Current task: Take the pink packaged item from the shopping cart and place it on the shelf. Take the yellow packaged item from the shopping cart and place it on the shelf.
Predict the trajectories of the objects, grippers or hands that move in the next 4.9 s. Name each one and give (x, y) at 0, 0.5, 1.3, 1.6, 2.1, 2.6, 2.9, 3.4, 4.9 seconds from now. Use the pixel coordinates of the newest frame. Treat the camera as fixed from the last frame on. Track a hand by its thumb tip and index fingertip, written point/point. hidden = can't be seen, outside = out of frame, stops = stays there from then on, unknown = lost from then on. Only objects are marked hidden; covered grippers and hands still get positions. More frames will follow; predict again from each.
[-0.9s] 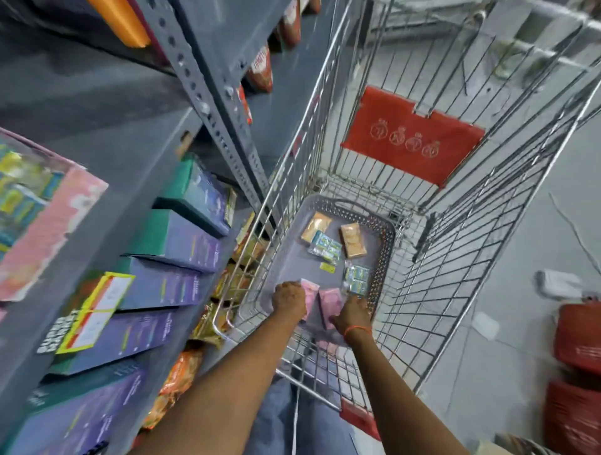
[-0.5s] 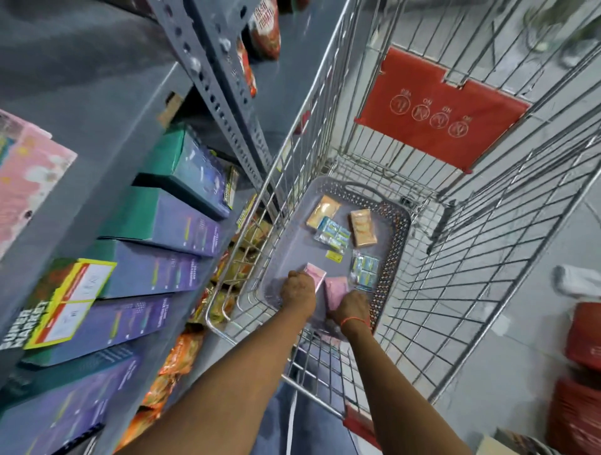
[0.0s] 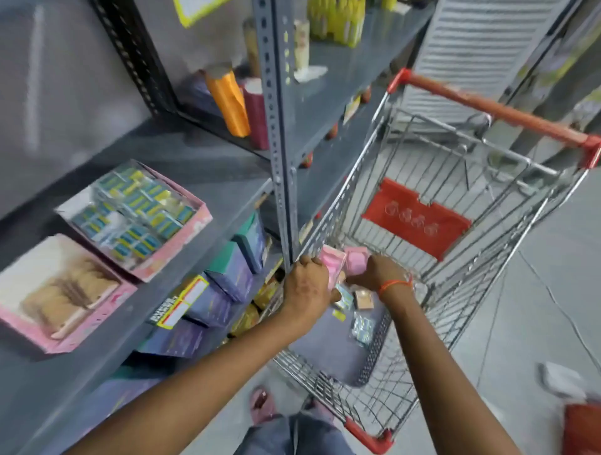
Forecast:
pink packet: (331, 263) (122, 216) (29, 305) (39, 306) stops
pink packet: (356, 260) (181, 181) (62, 268) (71, 275) (68, 277) (75, 277) stops
yellow-orange packet: (334, 277) (334, 277) (334, 277) (334, 277) (334, 277) (334, 277) (334, 277) (334, 277) (241, 217)
yellow-orange packet: (363, 299) (363, 299) (363, 299) (363, 299) (363, 299) (363, 299) (363, 299) (363, 293) (288, 203)
left hand: (336, 288)/(309, 262) (160, 231)/(111, 238) (53, 311)/(18, 323) (30, 332)/(25, 315) (59, 298)/(36, 279) (299, 272)/(288, 254) (333, 301)/(331, 280) (322, 294)/(321, 284) (257, 240)/(224, 232)
right hand: (343, 275)/(357, 262) (171, 216)/(206, 182) (64, 295)/(74, 242) (77, 297)/(82, 265) (105, 275)/(81, 255) (319, 278)/(336, 256) (359, 292)/(378, 279) (358, 303)/(377, 294) (279, 225)/(306, 219)

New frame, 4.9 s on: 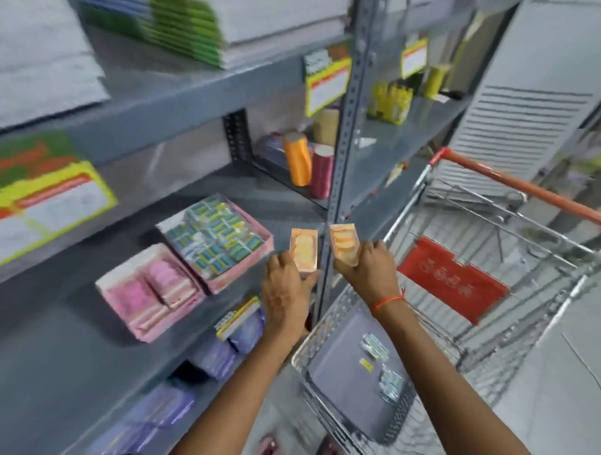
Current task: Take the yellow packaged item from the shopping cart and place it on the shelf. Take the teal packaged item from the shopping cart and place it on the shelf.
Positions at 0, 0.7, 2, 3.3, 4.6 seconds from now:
yellow-orange packet: (303, 250) (121, 287) (125, 291) stops
yellow-orange packet: (345, 243) (167, 258) (160, 270) stops
teal packet: (375, 347) hidden hidden (377, 340) (206, 237)
teal packet: (391, 384) hidden hidden (389, 369) (237, 237)
left hand: (316, 270)/(289, 260) (135, 298)/(102, 303) (312, 273)/(301, 264) (367, 342)/(369, 325) (200, 253)/(197, 251)
right hand: (336, 260)/(358, 258) (150, 283)/(185, 265) (329, 279)/(347, 253) (379, 366)/(409, 371) (249, 247)/(230, 217)

